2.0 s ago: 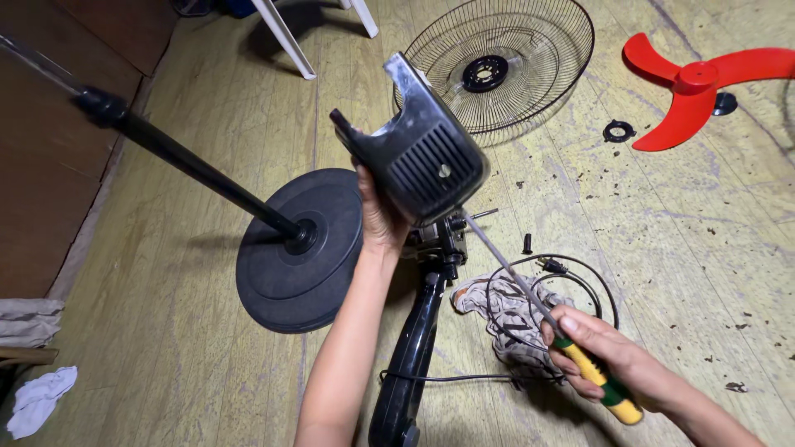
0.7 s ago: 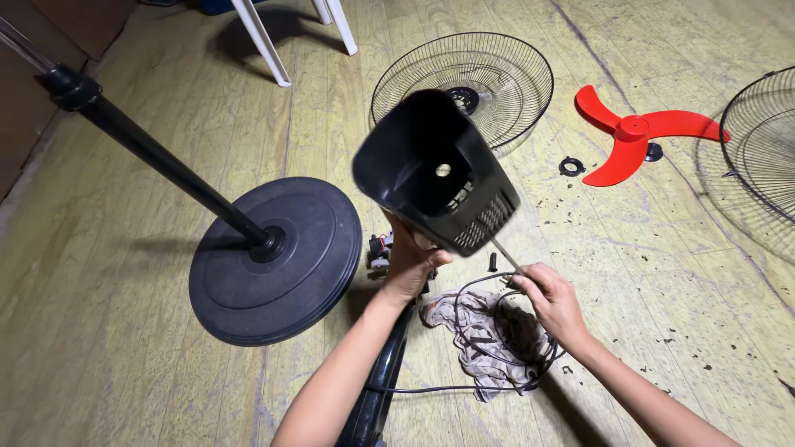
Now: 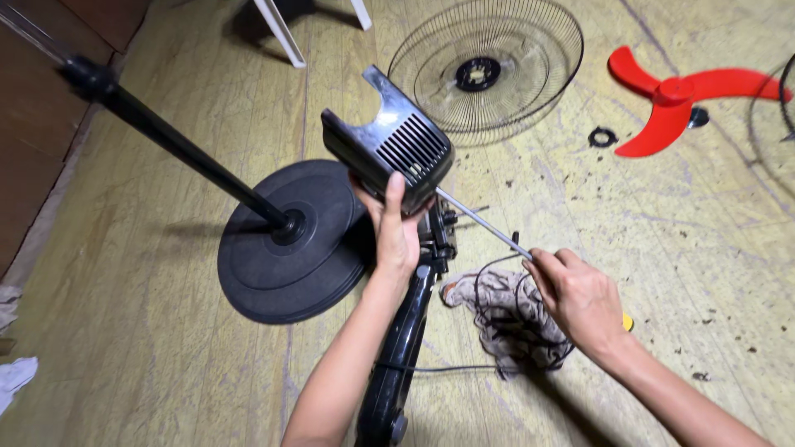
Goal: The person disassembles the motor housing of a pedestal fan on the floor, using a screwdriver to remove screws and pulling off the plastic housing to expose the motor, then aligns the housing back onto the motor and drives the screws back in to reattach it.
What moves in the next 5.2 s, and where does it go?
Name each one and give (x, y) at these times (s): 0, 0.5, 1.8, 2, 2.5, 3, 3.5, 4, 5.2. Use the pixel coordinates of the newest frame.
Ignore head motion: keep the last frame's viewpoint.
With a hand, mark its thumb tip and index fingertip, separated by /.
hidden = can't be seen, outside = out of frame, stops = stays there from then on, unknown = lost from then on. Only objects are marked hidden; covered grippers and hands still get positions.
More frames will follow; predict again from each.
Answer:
black plastic motor housing: (391, 143) (362, 155) (496, 194) (567, 195) (603, 247) (566, 247) (566, 258) (570, 265) (551, 290)
yellow and green screwdriver: (537, 261) (512, 318) (545, 226) (618, 244) (664, 293) (625, 285) (610, 301) (617, 301) (606, 323)
fan motor with black neck and cord: (416, 292) (416, 292) (416, 292) (414, 296) (412, 286) (393, 263) (403, 268) (423, 279) (427, 279)
left hand: (395, 182)/(353, 167) (350, 183)/(353, 169) (394, 263)/(389, 258) (434, 272)/(445, 283) (444, 266)/(438, 264) (420, 268)/(403, 244) (434, 280)/(416, 256) (456, 296)/(434, 242) (451, 288)/(443, 232)
right hand: (531, 270)/(538, 259) (503, 310)/(495, 330) (534, 215)/(541, 232) (624, 225)/(614, 244) (667, 279)/(648, 295) (628, 274)/(610, 300) (627, 284)/(593, 289) (635, 287)/(596, 296) (619, 305)/(592, 327)

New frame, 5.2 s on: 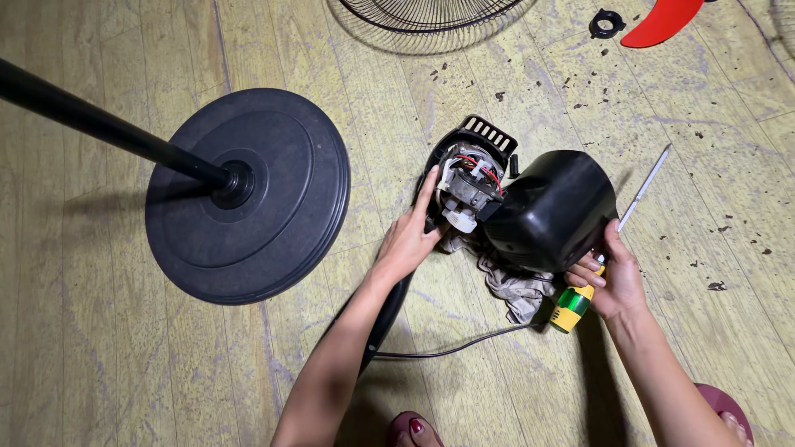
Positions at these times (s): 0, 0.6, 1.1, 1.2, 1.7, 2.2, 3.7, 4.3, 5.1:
black plastic motor housing: (550, 212) (533, 208) (533, 208) (533, 208) (531, 211) (581, 204) (551, 228) (514, 249) (539, 163)
yellow and green screwdriver: (611, 240) (633, 222) (629, 202) (644, 200) stops
fan motor with black neck and cord: (432, 226) (428, 227) (424, 224) (422, 223) (417, 220) (412, 219) (407, 210) (413, 212) (418, 206)
left hand: (444, 226)/(429, 164) (448, 224)/(431, 165) (443, 222)/(423, 162) (440, 221)/(420, 164) (433, 217)/(413, 163) (427, 217)/(411, 171) (424, 208)/(405, 170) (428, 207)/(405, 168) (439, 204)/(415, 158)
right hand: (620, 219)/(593, 245) (632, 217)/(618, 227) (624, 201)/(650, 180) (607, 174)/(632, 147) (570, 175)/(571, 170) (578, 206)/(568, 216) (592, 189)/(553, 189) (581, 179)/(534, 192) (559, 146)/(507, 149)

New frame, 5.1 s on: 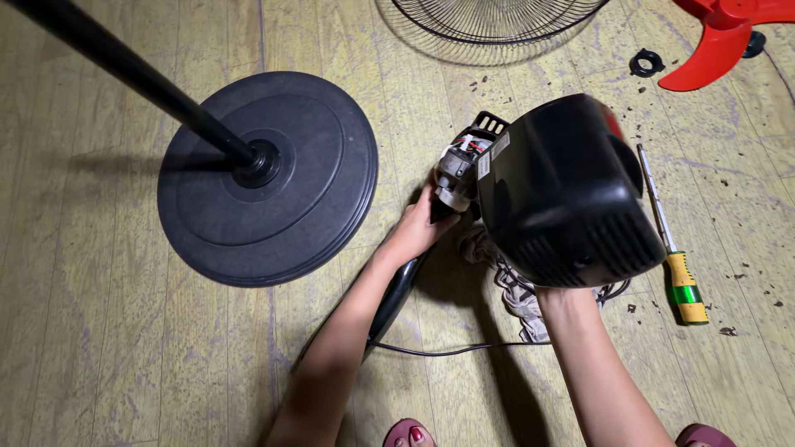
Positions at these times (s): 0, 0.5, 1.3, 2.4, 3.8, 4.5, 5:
black plastic motor housing: (566, 192) (496, 189) (439, 204) (506, 213) (437, 169) (436, 174) (423, 174)
fan motor with black neck and cord: (435, 217) (411, 254) (396, 280) (436, 255) (401, 240) (364, 276) (364, 280)
left hand: (455, 218)/(438, 169) (448, 227)/(437, 178) (431, 229)/(425, 195) (471, 242)/(459, 189) (432, 221)/(427, 202) (461, 213)/(372, 155) (442, 210)/(357, 147)
right hand: (591, 180)/(538, 174) (584, 181)/(530, 163) (516, 183)/(472, 171) (546, 216)/(525, 209) (508, 116)/(487, 132) (480, 124)/(469, 135) (472, 127)/(463, 136)

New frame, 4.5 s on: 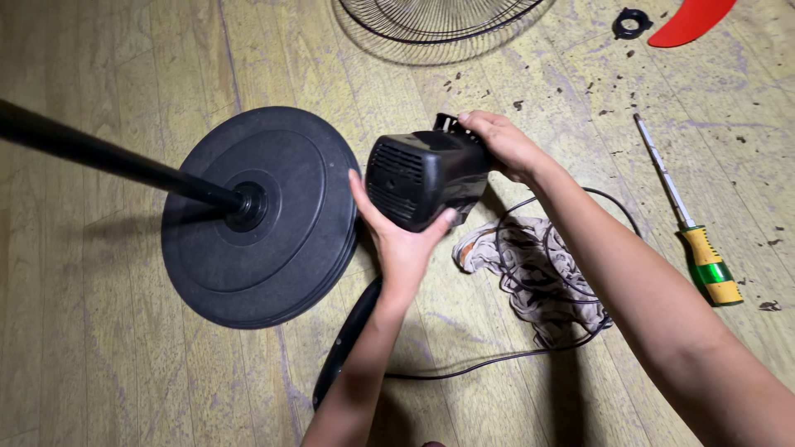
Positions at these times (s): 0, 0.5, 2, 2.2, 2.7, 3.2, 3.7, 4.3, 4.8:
black plastic motor housing: (426, 178) (413, 180) (416, 178) (415, 177) (419, 178) (428, 185) (429, 185) (431, 186) (514, 222)
fan motor with black neck and cord: (373, 292) (372, 296) (370, 303) (369, 304) (396, 300) (399, 309) (398, 314) (397, 317) (432, 285)
left hand: (456, 216)/(351, 174) (435, 216)/(333, 170) (442, 215)/(345, 167) (440, 211)/(345, 166) (438, 219)/(352, 165) (449, 228)/(362, 165) (449, 229)/(366, 159) (451, 229)/(365, 170) (525, 268)/(532, 239)
right hand: (464, 116)/(456, 130) (456, 121)/(449, 132) (458, 118)/(453, 131) (459, 117)/(452, 130) (463, 116)/(452, 129) (474, 121)/(455, 133) (477, 122)/(455, 134) (472, 125)/(457, 137) (546, 152)/(503, 171)

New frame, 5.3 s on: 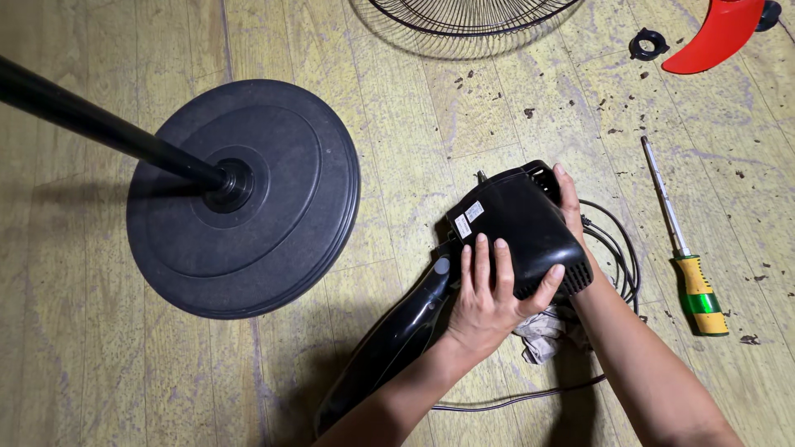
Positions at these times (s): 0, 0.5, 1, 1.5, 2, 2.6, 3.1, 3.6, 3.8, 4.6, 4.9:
black plastic motor housing: (519, 233) (521, 253) (531, 272) (535, 273) (530, 277) (530, 269) (515, 235) (486, 210) (483, 205) (479, 200) (485, 234)
fan motor with black neck and cord: (429, 292) (420, 299) (419, 310) (417, 309) (418, 302) (412, 308) (408, 307) (409, 290) (423, 292) (423, 285) (417, 319)
left hand: (534, 278)/(560, 269) (553, 329)/(520, 238) (539, 354)/(538, 233) (537, 352)/(545, 246) (528, 348)/(537, 244) (533, 346)/(510, 236) (504, 299)/(466, 192) (461, 242)/(428, 169) (448, 234)/(424, 173) (439, 234)/(421, 170) (462, 287)/(424, 191)
right hand: (561, 168)/(515, 179) (567, 183)/(543, 188) (570, 199)/(548, 213) (570, 200)/(542, 203) (549, 204)/(542, 211) (551, 204)/(532, 201) (587, 171)/(559, 157) (533, 160)/(512, 165) (513, 151)/(501, 138) (515, 153)/(505, 137) (521, 186)/(514, 161)

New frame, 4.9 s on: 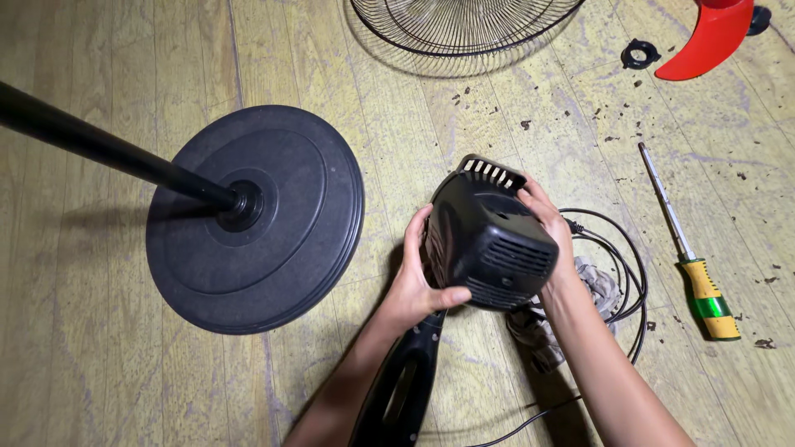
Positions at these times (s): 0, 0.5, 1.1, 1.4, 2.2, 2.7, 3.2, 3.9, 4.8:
black plastic motor housing: (489, 242) (490, 252) (468, 306) (463, 292) (475, 276) (487, 287) (487, 279) (553, 252) (511, 244)
fan motor with black neck and cord: (425, 329) (389, 358) (352, 430) (358, 411) (400, 340) (402, 336) (410, 323) (470, 332) (433, 314)
left hand: (467, 295)/(427, 203) (448, 365)/(388, 196) (389, 427)/(357, 217) (380, 403)/(387, 200) (452, 321)/(451, 226) (469, 329)/(463, 236) (448, 300)/(482, 213) (540, 256)/(507, 193) (515, 289)/(493, 182)
right hand: (524, 194)/(516, 169) (556, 187)/(547, 142) (559, 242)/(556, 174) (562, 237)/(570, 177) (544, 249)/(552, 226) (542, 264)/(548, 241) (543, 239)/(541, 221) (565, 203)/(554, 197) (523, 186)/(514, 172)

